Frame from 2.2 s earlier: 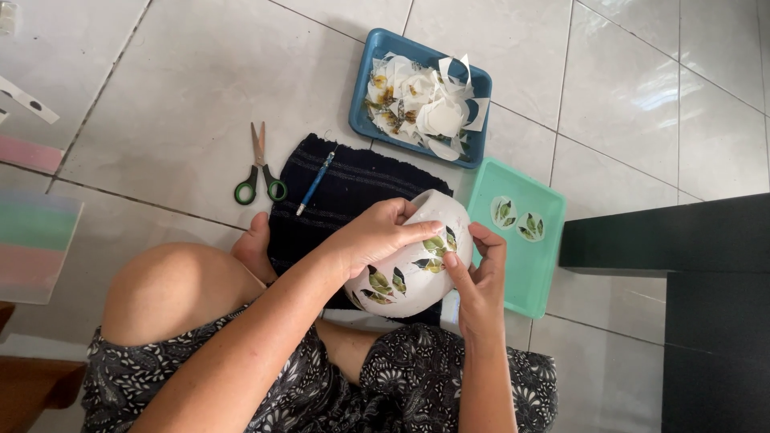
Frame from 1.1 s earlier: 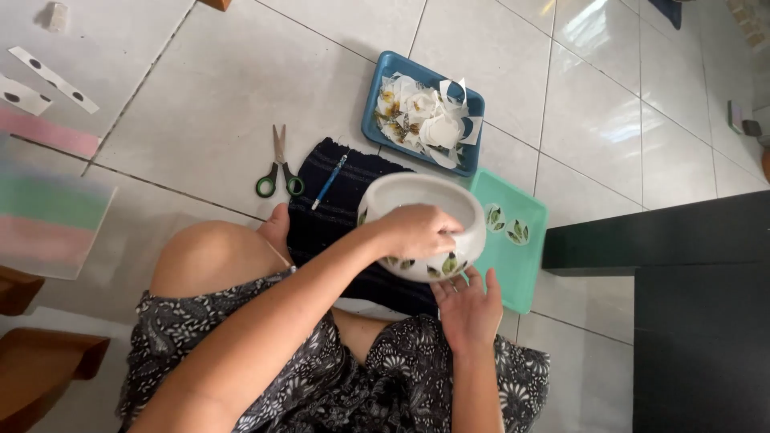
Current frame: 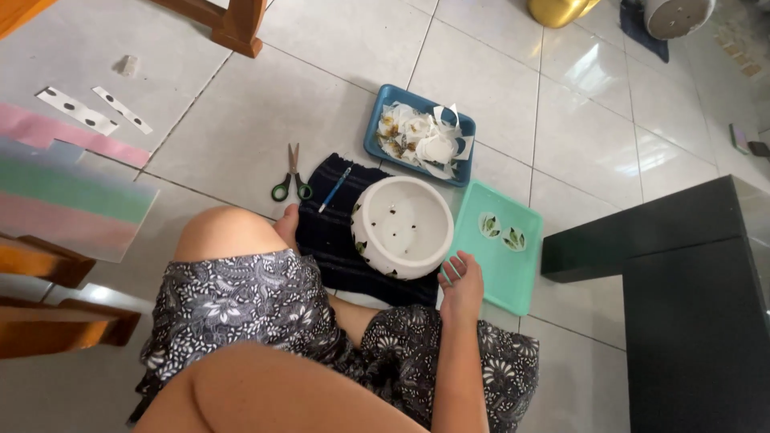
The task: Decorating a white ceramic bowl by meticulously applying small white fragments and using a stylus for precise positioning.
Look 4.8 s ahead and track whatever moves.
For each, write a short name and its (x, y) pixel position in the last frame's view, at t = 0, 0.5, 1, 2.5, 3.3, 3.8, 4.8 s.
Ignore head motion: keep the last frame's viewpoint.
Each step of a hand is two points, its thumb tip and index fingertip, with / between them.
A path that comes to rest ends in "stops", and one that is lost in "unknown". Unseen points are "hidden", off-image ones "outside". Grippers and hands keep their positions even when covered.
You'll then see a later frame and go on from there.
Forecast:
white ceramic bowl with leaf decals: (403, 227) (403, 227) (403, 227) (403, 227) (389, 247) (384, 276) (381, 276)
blue craft knife stylus: (336, 189) (336, 189) hidden (451, 242) (484, 255) (511, 268) (434, 246)
left hand: (474, 366)/(491, 340) (349, 392)/(350, 384) (440, 237)/(427, 247) (421, 265)/(415, 260) (393, 246)/(399, 237) (403, 263)/(392, 270) (404, 267)/(387, 261)
right hand: (469, 255)/(460, 252) (474, 261)/(458, 255) (450, 272)/(452, 266) (446, 245)/(427, 237) (490, 262)/(492, 252) (505, 282)/(519, 267) (410, 257)/(434, 254)

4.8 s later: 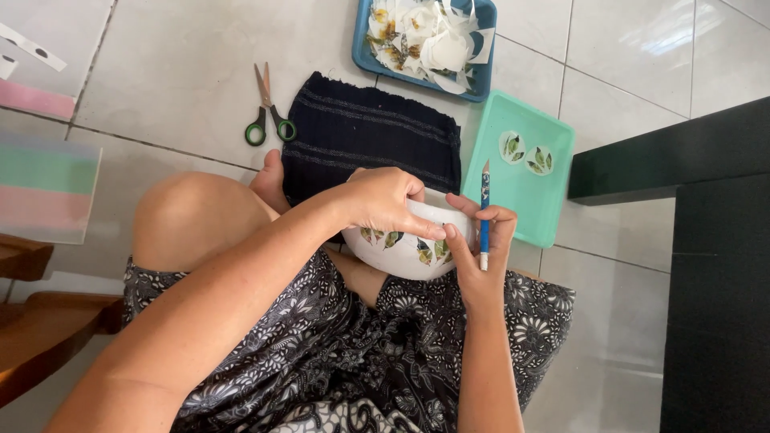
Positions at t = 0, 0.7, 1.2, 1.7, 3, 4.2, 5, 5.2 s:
blue craft knife stylus: (485, 216) (489, 220) (532, 243) (499, 300) (448, 312) (432, 323) (494, 296) (491, 294)
left hand: (441, 238)/(416, 224) (429, 252)/(412, 229) (437, 223)/(414, 227) (432, 224)/(411, 229) (440, 228)/(410, 232) (440, 226)/(412, 231) (430, 235)/(414, 232) (433, 243)/(416, 236)
right hand: (448, 223)/(480, 218) (457, 243)/(483, 223) (581, 257)/(540, 220) (478, 272)/(489, 272) (440, 276)/(448, 285) (427, 286)/(436, 300) (458, 276)/(462, 270) (452, 269)/(458, 267)

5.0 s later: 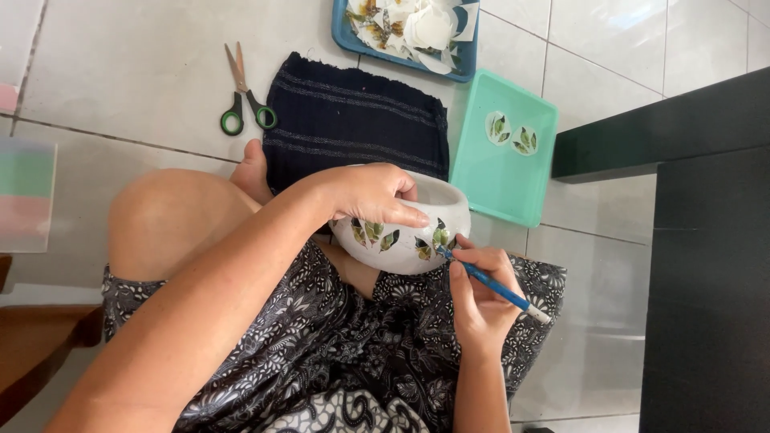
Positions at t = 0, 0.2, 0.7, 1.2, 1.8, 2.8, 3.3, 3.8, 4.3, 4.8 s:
white ceramic bowl with leaf decals: (401, 223) (400, 222) (400, 221) (399, 220) (397, 221) (405, 226) (416, 218) (428, 221) (434, 229) (434, 229)
blue craft knife stylus: (490, 283) (487, 281) (493, 281) (497, 286) (490, 285) (514, 228) (473, 201) (485, 202) (531, 201) (536, 200)
left hand: (421, 223)/(404, 220) (425, 232)/(407, 224) (420, 235)/(404, 222) (419, 233)/(405, 221) (418, 235)/(404, 221) (427, 217)/(418, 215) (427, 216)/(444, 205) (433, 107)/(431, 103) outside outside
right hand: (452, 264)/(456, 258) (447, 258)/(453, 255) (454, 261)/(458, 258) (465, 264)/(468, 264) (459, 260)/(461, 259) (498, 211)/(485, 199) (453, 195)/(455, 196) (461, 200)/(466, 197) (520, 182)/(513, 185) (529, 181)/(519, 182)

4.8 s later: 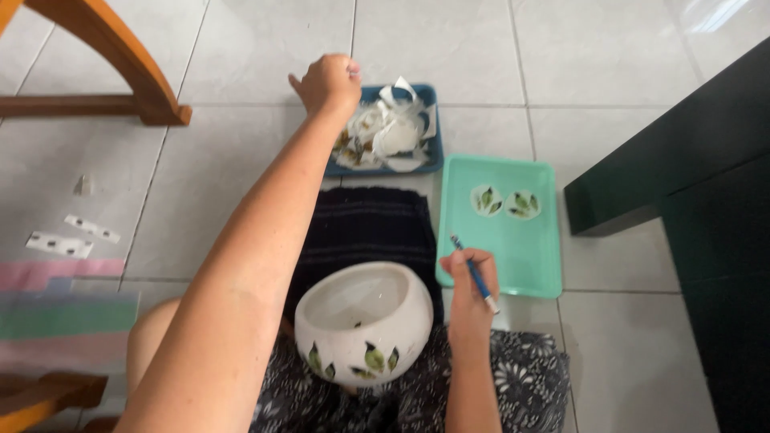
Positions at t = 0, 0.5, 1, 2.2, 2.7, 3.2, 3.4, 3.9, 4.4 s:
white ceramic bowl with leaf decals: (363, 324) (363, 324) (328, 318) (333, 317) (338, 317) stops
blue craft knife stylus: (475, 274) (479, 284) (423, 363) (403, 376) (406, 397) (419, 404) (422, 399) (415, 305) (409, 286)
left hand: (352, 77)/(356, 75) (349, 305)/(354, 324) (336, 329)/(328, 334) (335, 332)/(330, 337) (339, 332)/(335, 330) (341, 331)/(338, 327) (341, 332)/(339, 327) (341, 336)/(334, 342) (341, 335)/(334, 341)
right hand: (458, 257)/(456, 257) (510, 276)/(475, 267) (407, 352)/(415, 339) (379, 352)/(391, 357) (388, 369)/(398, 376) (400, 376)/(410, 381) (400, 372)/(412, 376) (387, 327)/(397, 304) (388, 308)/(394, 284)

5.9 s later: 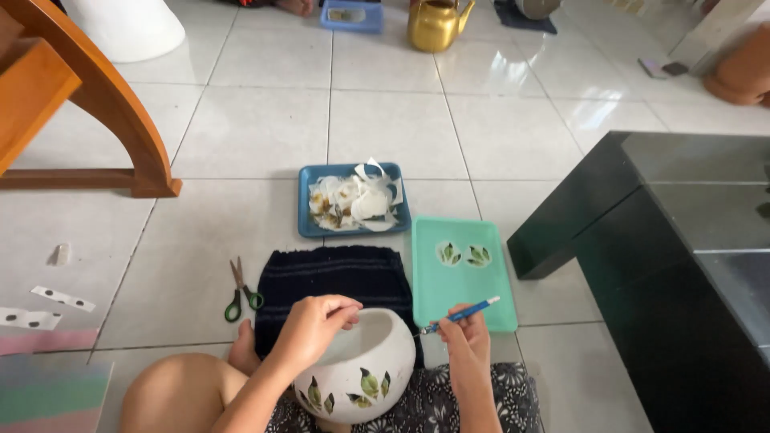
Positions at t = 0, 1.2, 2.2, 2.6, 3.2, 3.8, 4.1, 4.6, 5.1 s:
left hand: (354, 314)/(358, 309) (327, 288)/(330, 286) (323, 294)/(326, 280) (336, 307)/(333, 293) (349, 211)/(343, 204) (348, 133)/(355, 126) (354, 137)/(350, 138) (346, 142)/(347, 125) (357, 165)/(355, 158)
right hand: (446, 324)/(451, 310) (450, 320)/(456, 307) (450, 318)/(456, 307) (450, 318)/(457, 307) (451, 313)/(458, 303) (457, 308)/(464, 299) stops

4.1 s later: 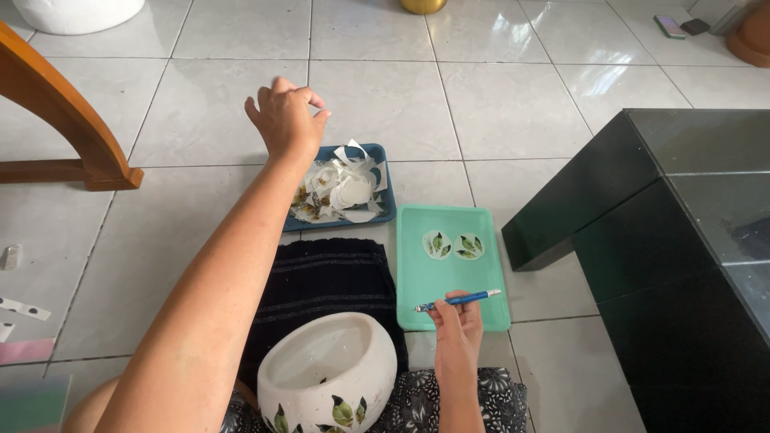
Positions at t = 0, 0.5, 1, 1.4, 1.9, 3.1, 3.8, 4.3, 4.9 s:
white ceramic bowl with leaf decals: (327, 375) (327, 375) (327, 375) (327, 375) (318, 381) (292, 341) (283, 353) stops
blue craft knife stylus: (457, 301) (456, 301) (457, 300) (460, 311) (452, 329) (346, 348) (339, 339) (343, 338) (346, 337)
left hand: (321, 112)/(316, 113) (312, 118)/(312, 98) (324, 145)/(323, 137) (317, 291)/(320, 282) (340, 384)/(341, 392) (290, 318)/(296, 331) (280, 315)/(298, 344) (287, 344)/(302, 347) (285, 339)/(304, 342)
right hand: (442, 303)/(449, 292) (439, 305)/(446, 294) (443, 302)/(452, 293) (442, 300)/(452, 304) (440, 304)/(439, 308) (324, 332)/(333, 330) (299, 343)/(330, 312) (308, 340)/(335, 312) (320, 338)/(335, 310)

